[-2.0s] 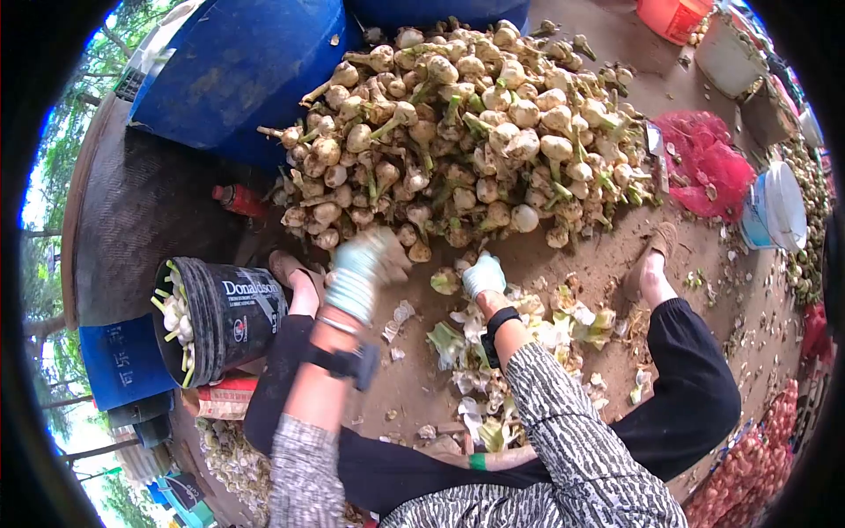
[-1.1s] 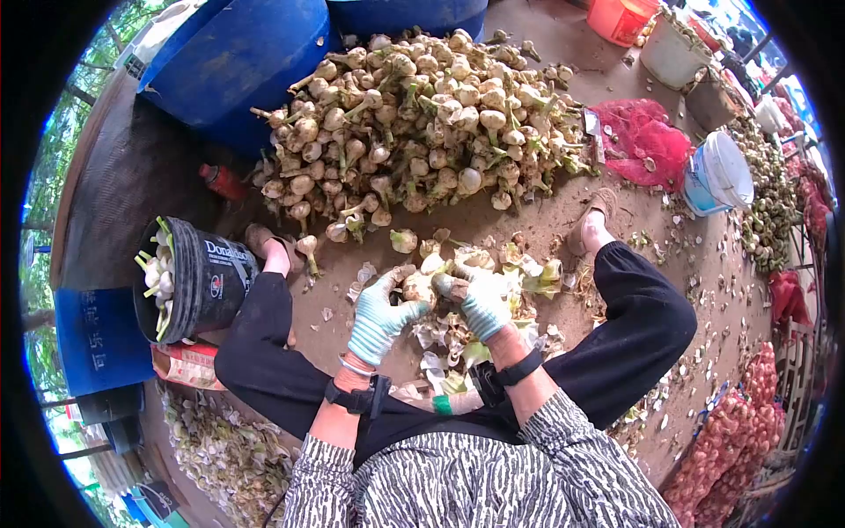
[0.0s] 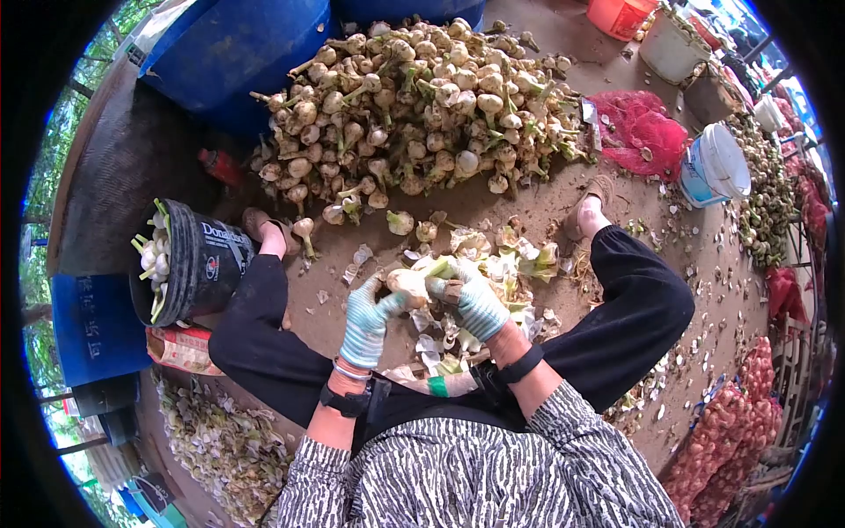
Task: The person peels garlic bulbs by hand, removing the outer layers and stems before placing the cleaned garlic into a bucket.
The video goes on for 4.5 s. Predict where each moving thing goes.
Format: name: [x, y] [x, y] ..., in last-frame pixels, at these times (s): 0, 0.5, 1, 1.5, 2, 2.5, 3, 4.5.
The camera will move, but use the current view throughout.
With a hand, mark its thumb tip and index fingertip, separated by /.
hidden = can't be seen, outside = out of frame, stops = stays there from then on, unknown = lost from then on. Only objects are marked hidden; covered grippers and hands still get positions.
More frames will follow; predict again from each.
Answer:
garlic bulb with stem: [408, 285] [399, 283] [392, 284] [394, 281] [403, 286] [393, 280] [379, 272] hidden
small garlic bulb with stem: [425, 231] [425, 231] [425, 231] [425, 231] [425, 231] [425, 231] [425, 231] [410, 263]
left hand: [407, 290]/[403, 273] [381, 277]/[389, 272] [384, 280]/[391, 266] [387, 260]/[393, 260] [407, 268]/[403, 265] [374, 259]/[390, 263] [355, 250]/[374, 254] [434, 276]/[419, 245]
right hand: [431, 283]/[423, 278] [426, 294]/[422, 280] [438, 297]/[433, 291] [434, 298]/[446, 276] [430, 300]/[439, 271] [417, 303]/[415, 294] [408, 276]/[406, 273] [435, 251]/[429, 252]

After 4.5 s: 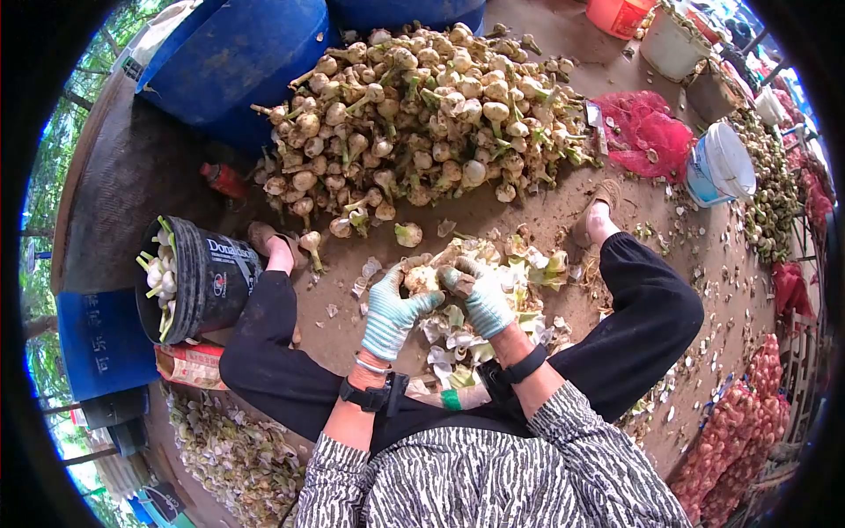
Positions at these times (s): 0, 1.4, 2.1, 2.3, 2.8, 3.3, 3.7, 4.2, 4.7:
small garlic bulb with stem: [421, 280] [411, 297] [423, 302] [415, 296] [375, 282] [258, 170] hidden hidden hidden
large greenish garlic bulb: [408, 235] [408, 235] [408, 235] [408, 235] [408, 235] [403, 235] [392, 215] [426, 292] [434, 322]
left hand: [447, 297]/[430, 264] [384, 287]/[407, 292] [412, 282]/[418, 281] [407, 276]/[414, 276] [353, 259]/[371, 262] [230, 154]/[255, 152] [366, 168]/[344, 127] [444, 310]/[429, 273] [433, 335]/[443, 307]
right hand: [447, 269]/[440, 270] [434, 307]/[428, 294] [456, 300]/[448, 293] [440, 307]/[433, 299] [490, 317]/[487, 294] [406, 239]/[403, 223] [411, 204]/[408, 205] [441, 283]/[435, 272] [451, 311]/[444, 305]

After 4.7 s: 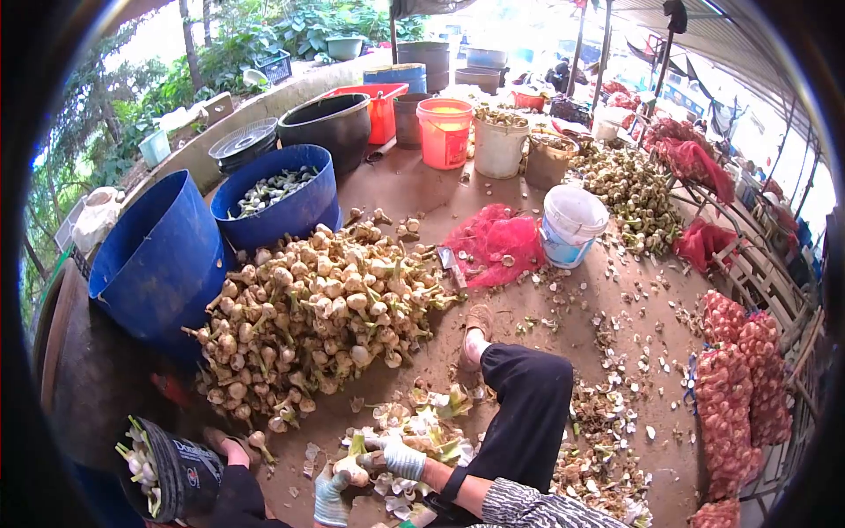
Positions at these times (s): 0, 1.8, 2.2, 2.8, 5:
large greenish garlic bulb: [350, 469] [344, 453] [326, 450] [315, 451] hidden
left hand: [344, 474]/[355, 458] [336, 448]/[337, 438] [293, 440]/[315, 437] [286, 433]/[305, 433] [246, 408]/[259, 402]
right hand: [360, 458]/[355, 456] [364, 459]/[358, 457] [385, 456]/[378, 452] [370, 457]/[358, 422] [338, 402]/[338, 389]

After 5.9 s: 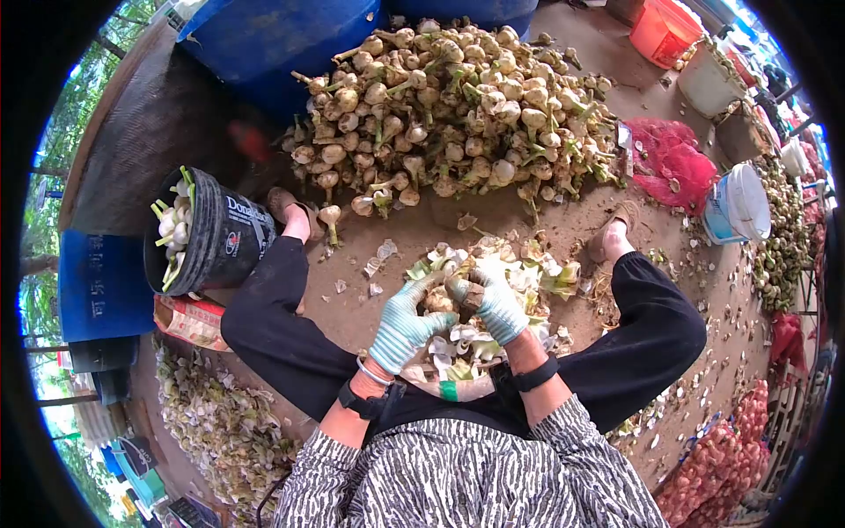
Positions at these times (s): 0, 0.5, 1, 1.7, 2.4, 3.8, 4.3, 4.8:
garlic bulb with long stem: [440, 301] [436, 306] [438, 305] [436, 296] [425, 283] [435, 275] [438, 274] [420, 264]
left hand: [455, 314]/[441, 275] [443, 313]/[440, 288] [435, 305]/[439, 287] [441, 300]/[436, 277] [409, 269]/[423, 275] [432, 255]/[437, 253] [439, 256]/[433, 252] [403, 238]/[419, 241]
right hand: [454, 282]/[449, 282] [453, 284]/[449, 290] [453, 283]/[446, 285] [452, 283]/[448, 283] [458, 289]/[451, 284] [431, 281]/[441, 266] [444, 290]/[444, 292] [474, 294]/[473, 286]

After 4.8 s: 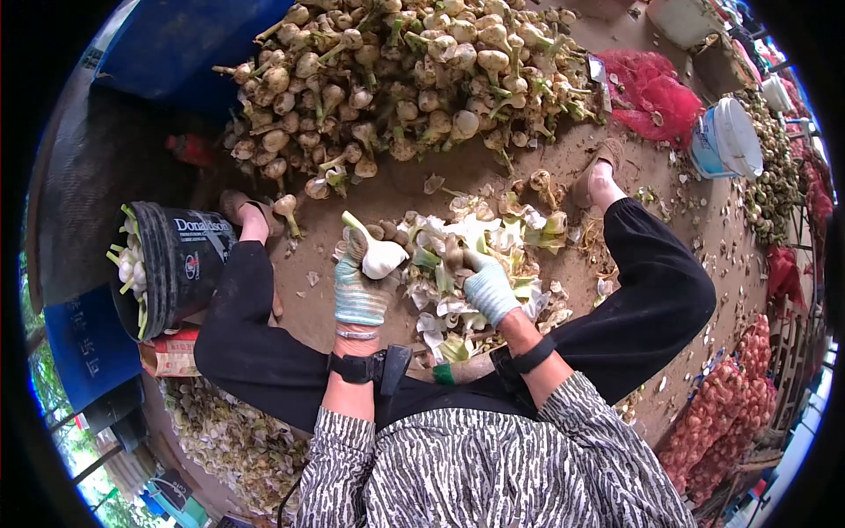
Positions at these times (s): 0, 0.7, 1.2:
garlic bulb with long stem: [382, 257] [424, 262] [201, 19]
left hand: [355, 232]/[375, 231] [407, 240]/[420, 241] [166, 41]/[217, 25]
right hand: [452, 271]/[450, 262] [537, 195]/[548, 186] [538, 195]/[540, 189]

